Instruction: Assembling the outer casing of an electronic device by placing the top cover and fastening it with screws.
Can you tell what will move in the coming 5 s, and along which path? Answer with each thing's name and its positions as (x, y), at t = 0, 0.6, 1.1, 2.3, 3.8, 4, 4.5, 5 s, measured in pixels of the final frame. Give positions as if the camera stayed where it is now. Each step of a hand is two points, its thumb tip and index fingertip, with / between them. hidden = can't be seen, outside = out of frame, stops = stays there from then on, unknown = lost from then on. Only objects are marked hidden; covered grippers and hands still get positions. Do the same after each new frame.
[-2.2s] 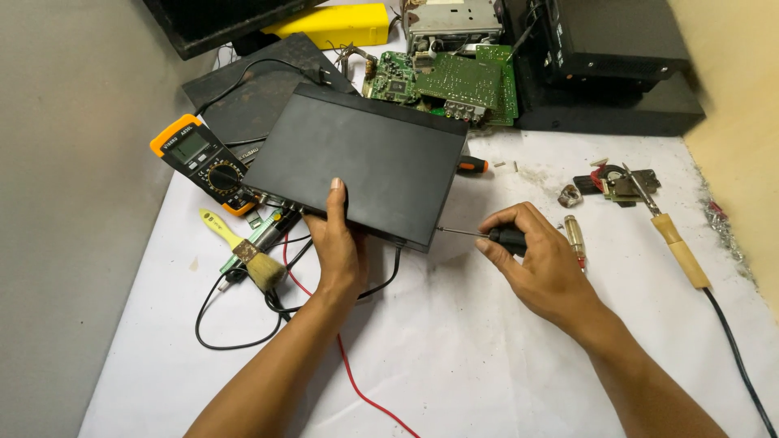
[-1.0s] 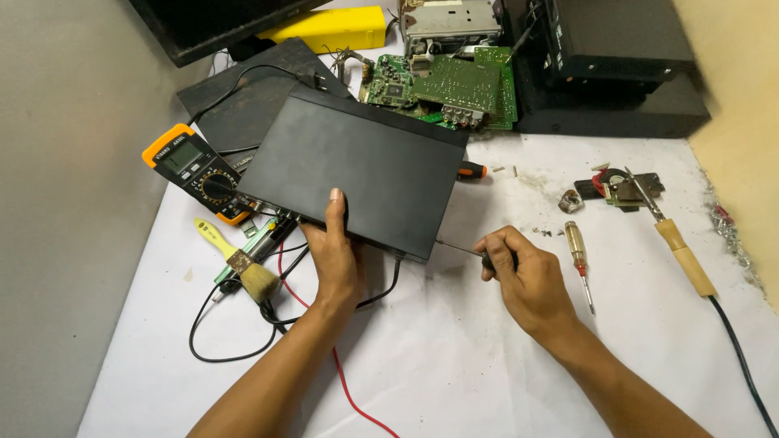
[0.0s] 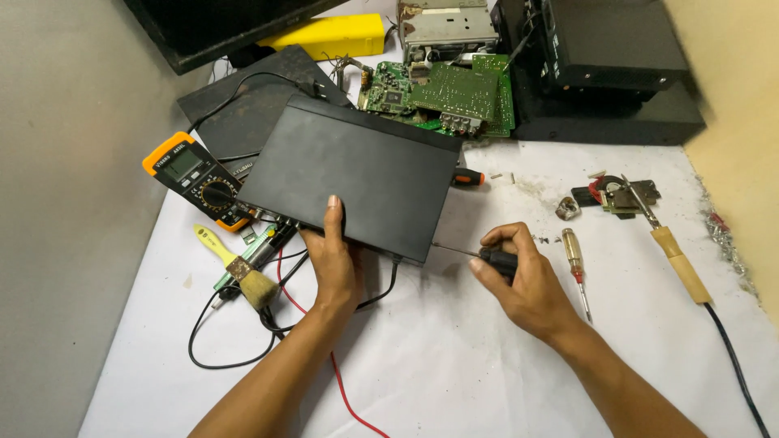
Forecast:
black DVD player case: (351, 178) (352, 177) (358, 179) (357, 179) (360, 181) (366, 182) (379, 186) (378, 188)
black-handled screwdriver: (488, 258) (488, 259) (488, 261) (490, 258) (484, 268) (499, 260) (524, 239) (524, 238)
left hand: (331, 198)/(308, 194) (335, 194)/(311, 192) (339, 195)/(315, 192) (342, 190)/(318, 189) (346, 194)/(321, 189) (347, 193)/(326, 190) stops
right hand: (473, 263)/(487, 246) (473, 265)/(486, 249) (475, 277)/(481, 250) (469, 257)/(477, 250) (470, 264)/(462, 276) (484, 264)/(475, 263) (508, 232)/(501, 223) (510, 232)/(502, 221)

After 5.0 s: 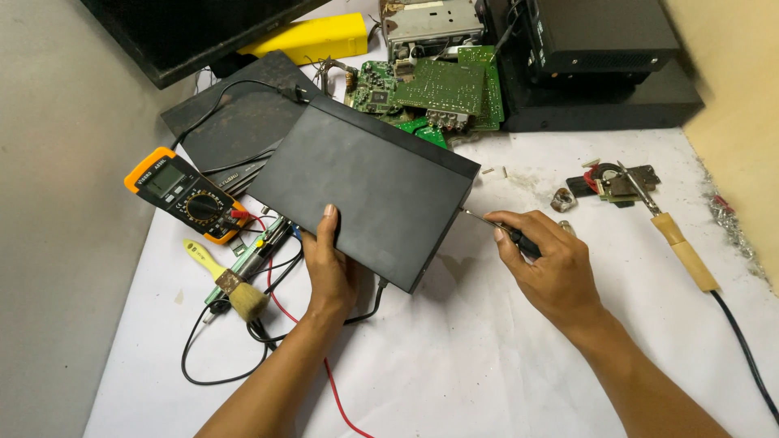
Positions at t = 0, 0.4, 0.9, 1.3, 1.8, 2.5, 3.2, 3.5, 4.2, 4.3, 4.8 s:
right hand: (497, 230)/(489, 219) (497, 229)/(488, 218) (496, 234)/(497, 213) (511, 216)/(505, 223) (520, 209)/(499, 220) (501, 225)/(517, 213) (505, 217)/(504, 226) (498, 232)/(512, 214) (503, 221)/(513, 221) (500, 220)/(508, 222) (495, 226)/(508, 221)

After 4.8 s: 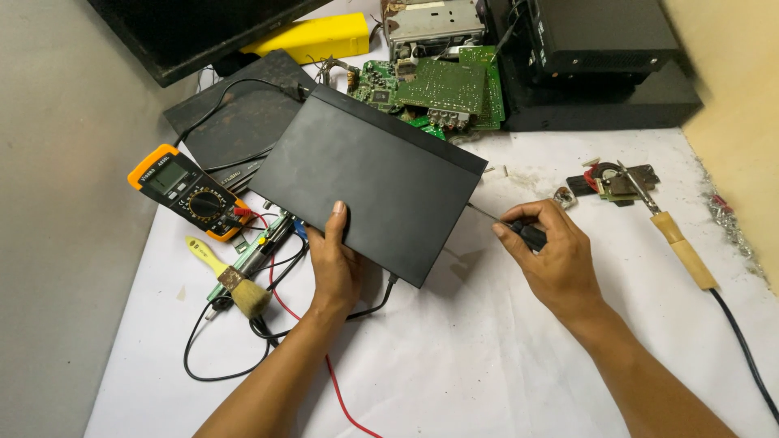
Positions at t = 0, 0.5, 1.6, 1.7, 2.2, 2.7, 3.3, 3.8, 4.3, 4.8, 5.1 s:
black DVD player case: (368, 186) (370, 185) (415, 235) (426, 269) (420, 285) (425, 191) (391, 209) (389, 199) (375, 215) stops
black-handled screwdriver: (517, 229) (516, 229) (577, 223) (570, 218) (557, 243) (544, 246) (504, 277) (479, 278) (453, 306) (457, 306) (529, 246)
left hand: (338, 198)/(322, 192) (341, 202)/(322, 194) (369, 226)/(362, 180) (396, 255)/(384, 188) (359, 176)/(369, 170) (340, 213)/(310, 236) (314, 197)/(312, 191) (358, 252)/(406, 232) (372, 254)/(381, 235) (367, 250)/(368, 228) (358, 241)/(379, 241)
right hand: (496, 223)/(509, 218) (510, 220)/(500, 241) (545, 216)/(534, 210) (548, 210)/(534, 194) (524, 219)/(508, 227) (519, 205)/(513, 219) (483, 245)/(469, 239) (459, 251)/(455, 250) (414, 317)/(428, 266) (424, 327)/(418, 273) (503, 249)/(509, 249)

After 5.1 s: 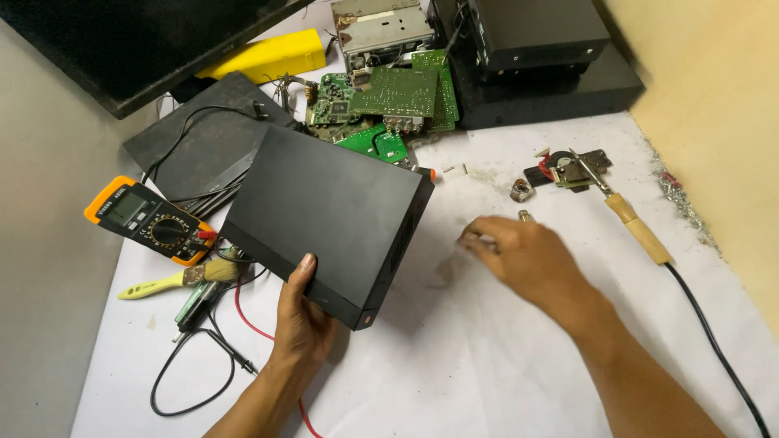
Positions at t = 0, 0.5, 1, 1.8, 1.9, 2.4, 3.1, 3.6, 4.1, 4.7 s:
black-handled screwdriver: (487, 241) (529, 218) (521, 218) (515, 215) (501, 225) (469, 255) (450, 272) (443, 275) (436, 277) (438, 268)
small screw: hidden hidden hidden hidden (473, 222) (417, 259) (401, 270) (399, 271) (398, 268) hidden
left hand: (314, 254)/(338, 251) (323, 255)/(315, 252) (324, 267)/(313, 264) (324, 259)/(314, 254) (324, 264)/(315, 260) (325, 265)/(316, 261) (320, 252)/(313, 247) (322, 252)/(316, 247) (323, 249)/(311, 240) (327, 256)/(317, 248)
right hand: (463, 246)/(470, 246) (527, 225)/(523, 217) (523, 226)/(521, 218) (512, 222)/(513, 209) (480, 221)/(476, 212) (424, 261)/(423, 250) (406, 274)/(409, 265) (403, 272)/(408, 267) (400, 265)/(404, 271) (413, 257)/(417, 267)

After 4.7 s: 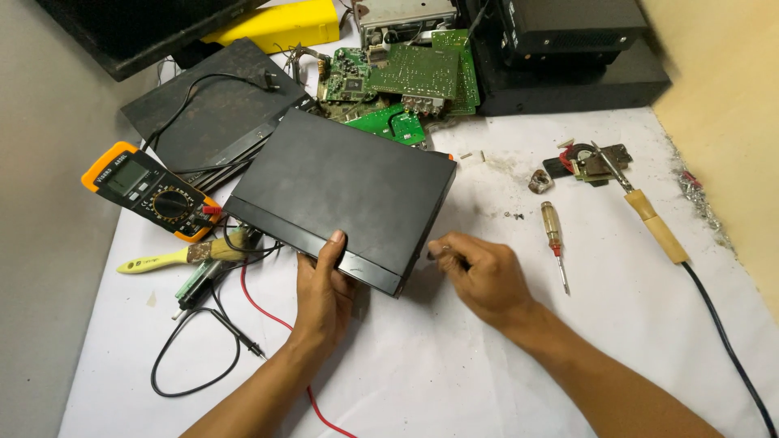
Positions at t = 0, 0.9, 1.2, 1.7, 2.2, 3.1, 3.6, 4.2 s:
black-handled screwdriver: (458, 258) (530, 208) (534, 206) (494, 207) (492, 208) (491, 213) (492, 212) (478, 210)
small screw: hidden hidden (486, 206) (452, 192) (455, 189) (450, 192) stops
right hand: (432, 246)/(436, 256) (524, 218)/(521, 209) (491, 206)/(494, 193) (457, 196)/(460, 193) (460, 190)/(464, 193) (455, 194)/(458, 191) (453, 196)/(457, 193) (452, 188)/(454, 196)

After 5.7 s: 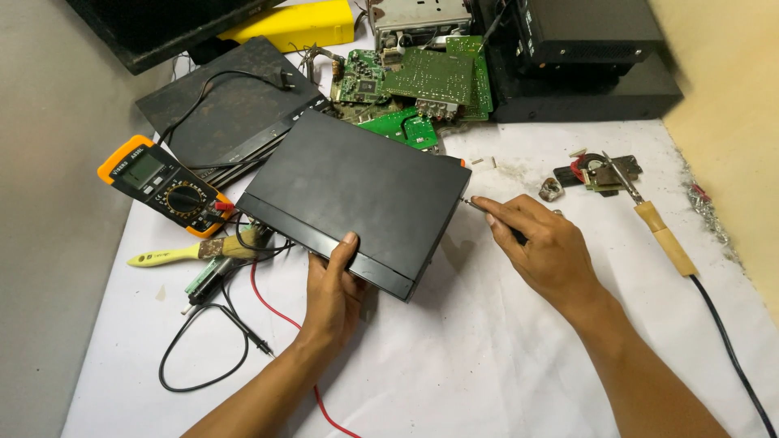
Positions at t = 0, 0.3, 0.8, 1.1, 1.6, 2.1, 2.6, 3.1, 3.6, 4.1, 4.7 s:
black-handled screwdriver: (511, 229) (511, 230) (509, 229) (508, 229) (510, 214) (509, 213) (514, 209) (514, 209) (514, 207) (508, 210) (513, 206)
left hand: (348, 248)/(335, 241) (352, 239)/(338, 232) (353, 242)/(338, 234) (355, 233)/(336, 226) stops
right hand: (492, 217)/(477, 203) (491, 216)/(478, 203) (489, 215)/(475, 200) (495, 226)/(475, 200) (491, 209)/(490, 196) (490, 210)/(490, 202) (502, 201)/(512, 194) (502, 195)/(508, 192) (502, 192)/(504, 193) (493, 207)/(502, 193) (495, 198)/(514, 191)

